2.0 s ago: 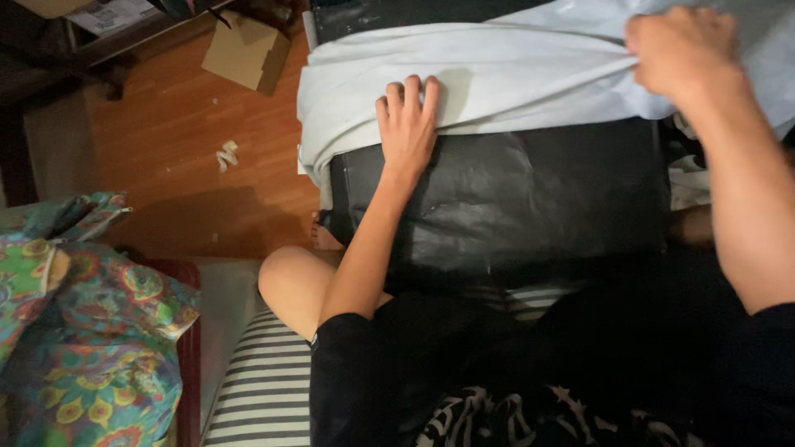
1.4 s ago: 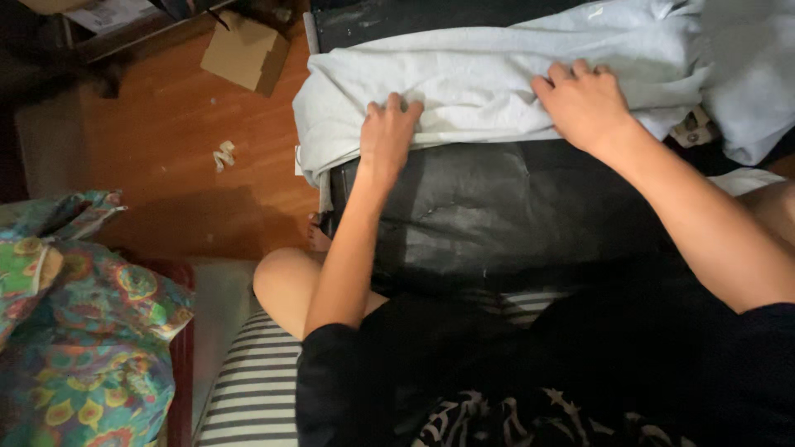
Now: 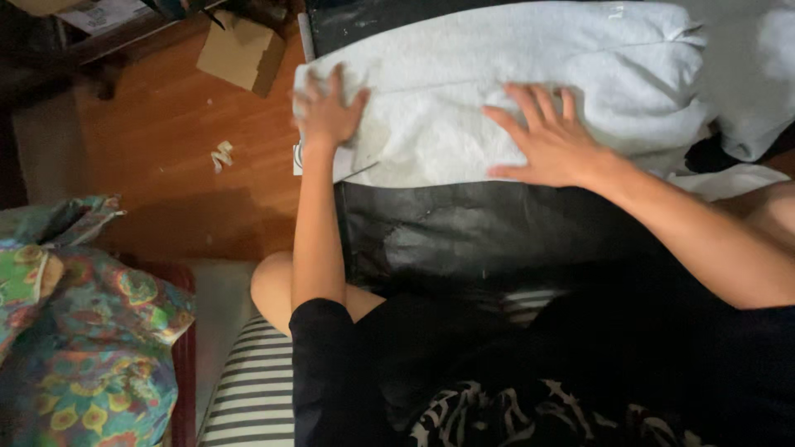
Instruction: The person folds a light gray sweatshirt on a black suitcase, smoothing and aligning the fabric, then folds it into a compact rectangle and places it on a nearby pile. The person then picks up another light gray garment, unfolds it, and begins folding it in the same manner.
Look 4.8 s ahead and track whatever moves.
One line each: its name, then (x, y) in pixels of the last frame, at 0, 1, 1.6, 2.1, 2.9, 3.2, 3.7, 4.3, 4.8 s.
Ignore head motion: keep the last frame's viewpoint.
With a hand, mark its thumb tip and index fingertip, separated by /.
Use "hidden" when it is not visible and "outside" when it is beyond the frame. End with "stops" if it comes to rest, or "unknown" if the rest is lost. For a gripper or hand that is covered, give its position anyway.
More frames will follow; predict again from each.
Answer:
light gray sweatpants: (503, 97) (490, 89) (481, 83) (480, 87) (471, 99) (478, 109) (479, 132) (483, 107) (477, 113)
left hand: (364, 97)/(340, 67) (376, 137)/(372, 132) (395, 124)/(402, 104) (383, 147)/(386, 124) (435, 143)/(441, 116) (389, 163)/(382, 151) (345, 116)/(349, 78) (325, 130)/(297, 70) (316, 190)/(283, 138)
right hand: (492, 171)/(487, 104) (582, 156)/(582, 93) (586, 119)/(574, 87) (526, 115)/(507, 95) (593, 137)/(576, 86) (569, 163)/(549, 139) (534, 63)/(516, 26) (532, 83)/(552, 50) (518, 176)/(520, 165)

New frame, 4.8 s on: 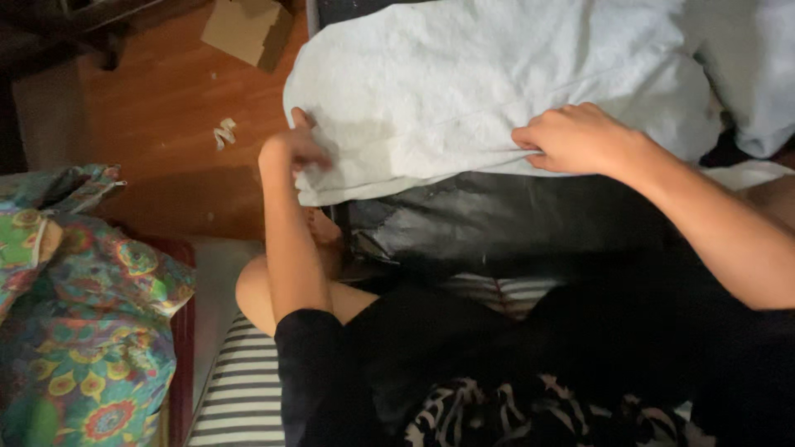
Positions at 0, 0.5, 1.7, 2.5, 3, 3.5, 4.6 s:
light gray sweatpants: (497, 89) (498, 85) (491, 112) (492, 88) (509, 102) (504, 108) (504, 108)
left hand: (323, 163)/(292, 106) (393, 191)/(391, 136) (242, 64)/(252, 64) (437, 168)/(447, 143) (315, 147)/(300, 144) (464, 167)/(469, 117) (533, 180)/(542, 150)
right hand: (535, 157)/(538, 146) (590, 181)/(581, 115) unknown

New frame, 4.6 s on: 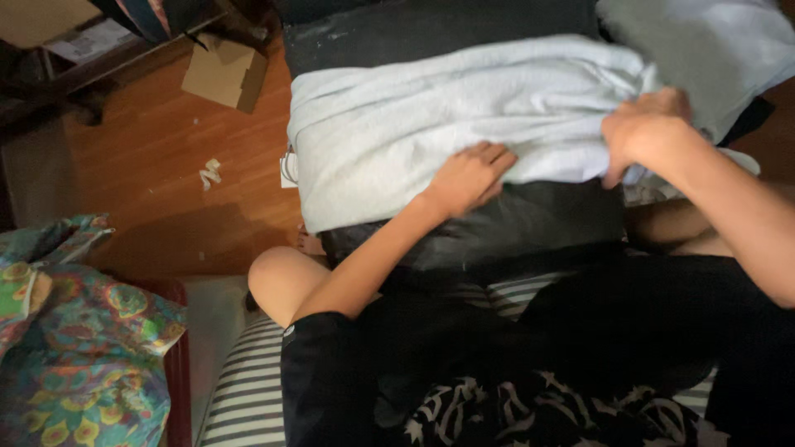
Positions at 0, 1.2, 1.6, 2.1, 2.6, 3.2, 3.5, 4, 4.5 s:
light gray sweatpants: (472, 122) (485, 131) (483, 127) (486, 118) (471, 121) (487, 126) (463, 137) (479, 130) (480, 142)
left hand: (503, 183)/(508, 156) (574, 220)/(595, 183) (520, 208)/(524, 191) (533, 216)/(547, 172) (530, 186)/(537, 175) (519, 209)/(542, 162) (551, 212)/(566, 162) (508, 210)/(535, 168) (522, 195)/(529, 165)
right hand: (608, 186)/(635, 144) (574, 17)/(588, 3) (500, 121)/(515, 108) (563, 89)/(583, 91) (538, 136)/(562, 97) (527, 121)/(531, 67) (555, 112)/(551, 65) (512, 142)/(504, 91) (541, 90)/(544, 75)

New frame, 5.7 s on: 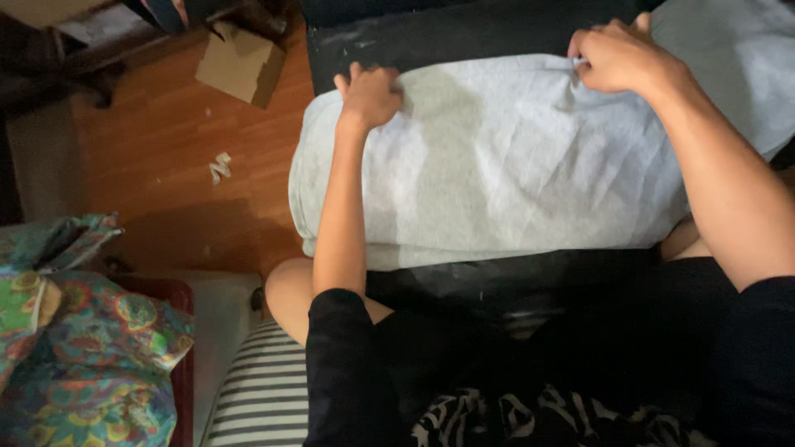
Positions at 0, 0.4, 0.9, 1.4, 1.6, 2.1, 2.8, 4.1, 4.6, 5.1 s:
light gray sweatpants: (497, 155) (499, 123) (490, 114) (488, 115) (490, 118) (493, 114) (516, 106) (514, 113) stops
left hand: (394, 99)/(400, 79) (465, 97)/(448, 46) (404, 122)/(369, 82) (427, 121)/(404, 77) (389, 108)/(352, 71) (458, 115)/(426, 66) (431, 138)/(415, 94) (392, 229)/(383, 209) (427, 120)/(396, 79) (454, 109)/(425, 63)
right hand: (589, 74)/(581, 58) (542, 61)/(565, 7) (589, 58)/outside (548, 105)/(558, 48) (544, 103)/(568, 41) (531, 159)/(512, 105) (532, 182)/(535, 155) (543, 215)/(536, 207) (502, 137)/(490, 89) (512, 107)/(520, 50)

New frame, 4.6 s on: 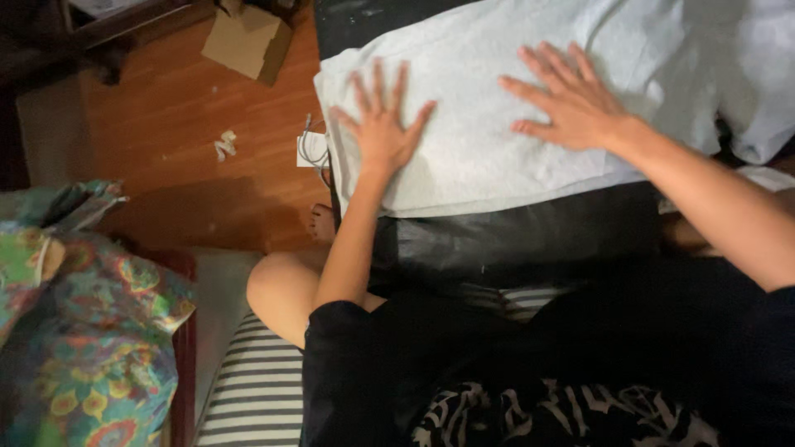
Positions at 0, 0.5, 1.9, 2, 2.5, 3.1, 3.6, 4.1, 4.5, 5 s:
light gray sweatpants: (515, 106) (520, 104) (502, 97) (502, 97) (511, 96) (529, 92) (570, 85) (581, 87) (571, 87) (584, 87)
left hand: (435, 107)/(404, 65) (462, 96)/(434, 48) (447, 132)/(428, 86) (420, 121)/(397, 82) (342, 108)/(325, 114) (360, 31)/(344, 21) outside outside outside (469, 8)/outside
right hand: (510, 125)/(499, 76) (521, 95)/(531, 36) (523, 129)/(523, 73) (523, 129)/(525, 71) (443, 223)/(434, 169) (452, 198)/(452, 179) (451, 185)/(501, 105) (493, 152)/(498, 130) (545, 130)/(561, 101) (614, 128)/(618, 137)

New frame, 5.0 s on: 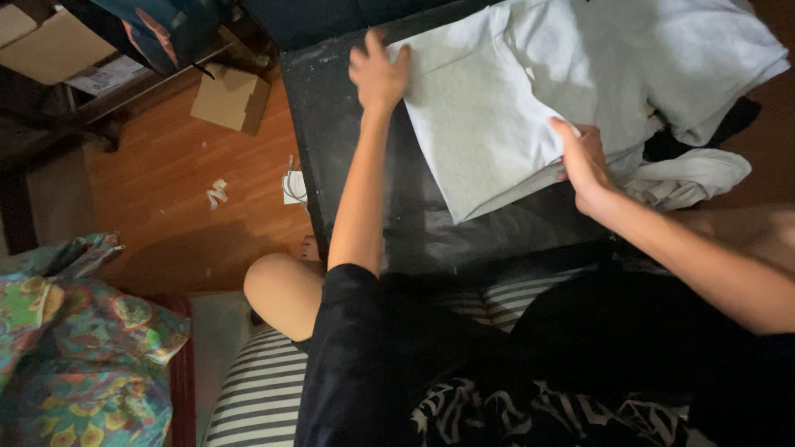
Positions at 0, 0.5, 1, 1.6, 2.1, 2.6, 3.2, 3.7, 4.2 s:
light gray sweatpants: (524, 99) (506, 108) (488, 111) (479, 110) stops
left hand: (410, 44)/(380, 23) (381, 79)/(362, 71) (371, 102)/(332, 79) (428, 157)/(396, 116) (398, 129)/(372, 87) (388, 91)/(349, 58) (386, 91)/(352, 60) (389, 121)/(362, 86) (401, 162)/(366, 130)
right hand: (557, 132)/(564, 140) (517, 164)/(525, 151) (487, 152)/(511, 114) (454, 145)/(468, 91) (434, 117)/(433, 72) (420, 89)/(430, 33) (419, 94)/(430, 38) (430, 110)/(432, 65) (432, 165)/(426, 120)

